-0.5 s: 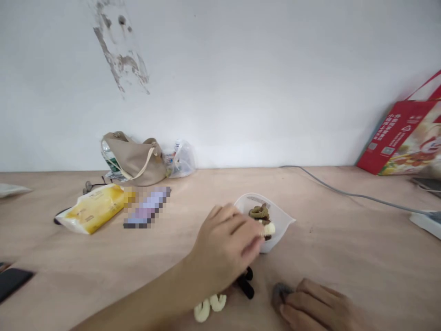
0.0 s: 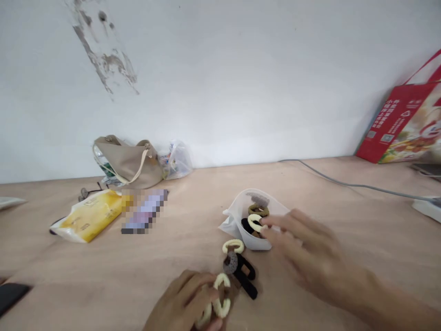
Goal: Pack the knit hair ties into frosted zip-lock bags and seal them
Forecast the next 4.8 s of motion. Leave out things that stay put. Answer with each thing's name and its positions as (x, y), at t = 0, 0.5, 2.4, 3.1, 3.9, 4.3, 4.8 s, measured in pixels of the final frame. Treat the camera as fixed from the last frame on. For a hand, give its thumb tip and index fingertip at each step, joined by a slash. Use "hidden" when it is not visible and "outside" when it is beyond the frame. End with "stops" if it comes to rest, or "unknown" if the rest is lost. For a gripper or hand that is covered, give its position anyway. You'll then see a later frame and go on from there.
cream knit hair tie: (233, 246) (233, 246) (233, 246) (229, 250) (237, 227) (241, 215) (240, 218)
cream knit hair tie: (222, 294) (222, 294) hidden (251, 203) stops
cream knit hair tie: (204, 315) (211, 277) hidden hidden hidden hidden hidden
gray knit hair tie: hidden hidden hidden hidden (253, 240) (251, 266) (252, 289)
left hand: (215, 311)/(222, 301) (211, 295)/(225, 287) unknown
right hand: (279, 240)/(262, 239) (252, 301)/(249, 297) (282, 300)/(265, 298) (282, 257)/(276, 269) (269, 253)/(257, 249) (267, 271)/(263, 281) (261, 288)/(257, 286)

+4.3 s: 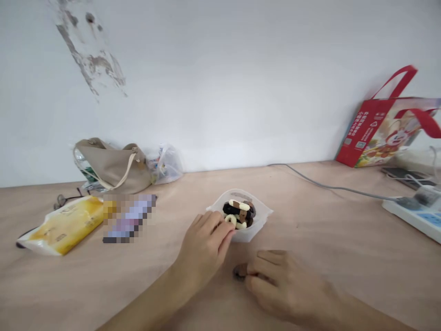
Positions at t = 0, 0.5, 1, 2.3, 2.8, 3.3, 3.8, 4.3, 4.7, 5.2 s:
frosted zip-lock bag: (241, 215) (241, 215) (235, 222) (243, 223) (224, 237) (251, 225) (245, 245) (250, 259) (246, 255) (250, 265)
gray knit hair tie: (240, 272) (241, 296) (248, 225) hidden hidden hidden hidden hidden hidden hidden
left hand: (230, 227)/(234, 233) (230, 229)/(232, 237) (217, 230)/(220, 226) (205, 206)/(205, 208) (216, 221)/(209, 212) (202, 232)/(196, 224) (289, 268)/(286, 273) (289, 286)/(282, 303) (254, 265)/(246, 225) (269, 282)/(247, 232)
right hand: (255, 276)/(251, 287) (249, 294)/(246, 292) (257, 230)/(251, 223) (294, 200)/(289, 204) (238, 220)/(225, 227) (317, 229)/(301, 230) (281, 230)/(273, 232) (278, 227)/(272, 230) (256, 254)/(241, 228) (254, 269)/(246, 232)

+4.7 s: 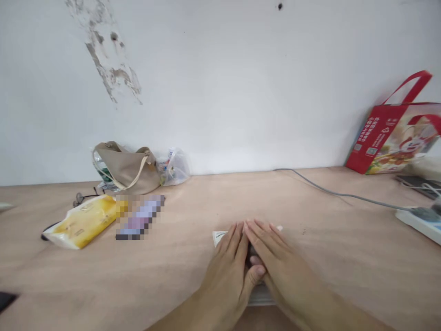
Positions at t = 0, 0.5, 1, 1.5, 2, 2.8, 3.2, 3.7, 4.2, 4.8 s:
frosted zip-lock bag: (251, 257) (255, 267) (257, 264) (255, 266) (266, 254) (274, 249) (266, 250) (266, 261) (259, 262) (253, 264)
left hand: (259, 268)/(251, 228) (273, 286)/(252, 236) (263, 296)/(249, 239) (306, 313)/(315, 318) (279, 281)/(276, 292) (257, 251)/(254, 264) (243, 216)/(243, 226) (250, 239)/(251, 226) (223, 240)/(225, 234) (226, 248)/(220, 233)
right hand: (261, 257)/(246, 230) (258, 273)/(251, 235) (269, 288)/(267, 239) (306, 273)/(292, 259) (314, 255)/(317, 256) (303, 297)/(283, 285) (265, 324)/(251, 295) unknown

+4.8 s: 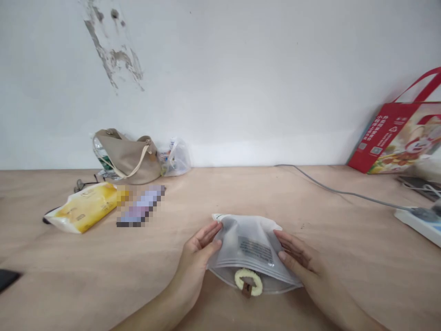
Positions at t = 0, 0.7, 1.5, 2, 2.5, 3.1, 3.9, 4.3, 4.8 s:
frosted zip-lock bag: (251, 253) (255, 247) (250, 203) (253, 203) (253, 211) stops
olive knit hair tie: hidden hidden (262, 246) (262, 246) (262, 246) (262, 246) (262, 240) (246, 213) (244, 208)
olive knit hair tie: hidden hidden (281, 261) (281, 261) (281, 261) (280, 260) (278, 251) (270, 240) (260, 237)
left hand: (224, 238)/(219, 223) (213, 213)/(210, 205) (230, 197)/(225, 184) (221, 195)/(226, 186) (223, 193)/(233, 194) (224, 264)/(232, 265) (260, 251)/(261, 251) (265, 242)/(265, 246) (248, 233)/(249, 241)
right hand: (280, 249)/(272, 234) (298, 246)/(294, 239) (269, 197)/(266, 193) (272, 196)/(270, 195) (276, 198)/(267, 213) (298, 276)/(283, 268) (297, 266)/(281, 269) (282, 238)/(268, 234) (273, 248)/(260, 247)

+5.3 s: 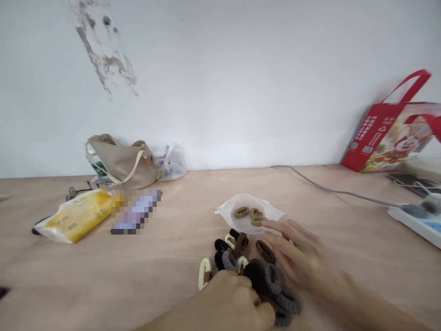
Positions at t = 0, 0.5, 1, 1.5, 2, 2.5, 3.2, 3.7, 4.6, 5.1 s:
gray knit hair tie: (274, 279) (274, 279) (274, 279) (274, 279) (274, 279) (274, 279) (274, 279) (274, 279) (274, 279) (282, 289)
brown knit hair tie: hidden (296, 266) (294, 266) (294, 266) (286, 255) hidden hidden hidden hidden hidden
brown knit hair tie: (240, 245) (240, 245) (240, 245) (240, 245) (243, 252) (244, 251) (246, 248) (236, 213) hidden hidden
left hand: (258, 326)/(253, 324) (237, 240)/(244, 234) (221, 266)/(231, 270) (214, 265)/(221, 275) (253, 278)/(254, 250) (241, 263)/(235, 270) (243, 276)/(246, 273) (234, 242)/(244, 241) (230, 279)/(237, 279) (237, 238)/(241, 241)
right hand: (277, 244)/(264, 241) (285, 256)/(269, 253) (251, 330)/outside (257, 321)/(261, 330) (292, 274)/(289, 283) (275, 253)/(268, 259) (281, 247)/(263, 244) (278, 271)/(261, 272) (278, 258)/(262, 261) (298, 290)/(285, 295)

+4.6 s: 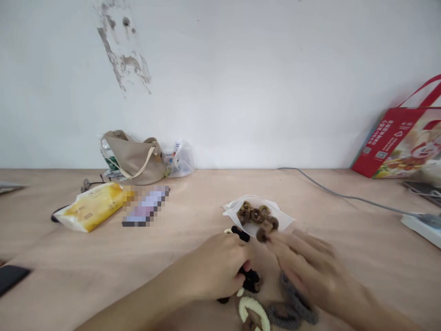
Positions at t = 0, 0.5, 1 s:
gray knit hair tie: (289, 287) (291, 288) (261, 215)
left hand: (238, 275)/(245, 276) (246, 236)/(250, 240) (238, 280)/(246, 293)
right hand: (288, 258)/(272, 259) (306, 291)/(293, 295) (293, 247)/(278, 248)

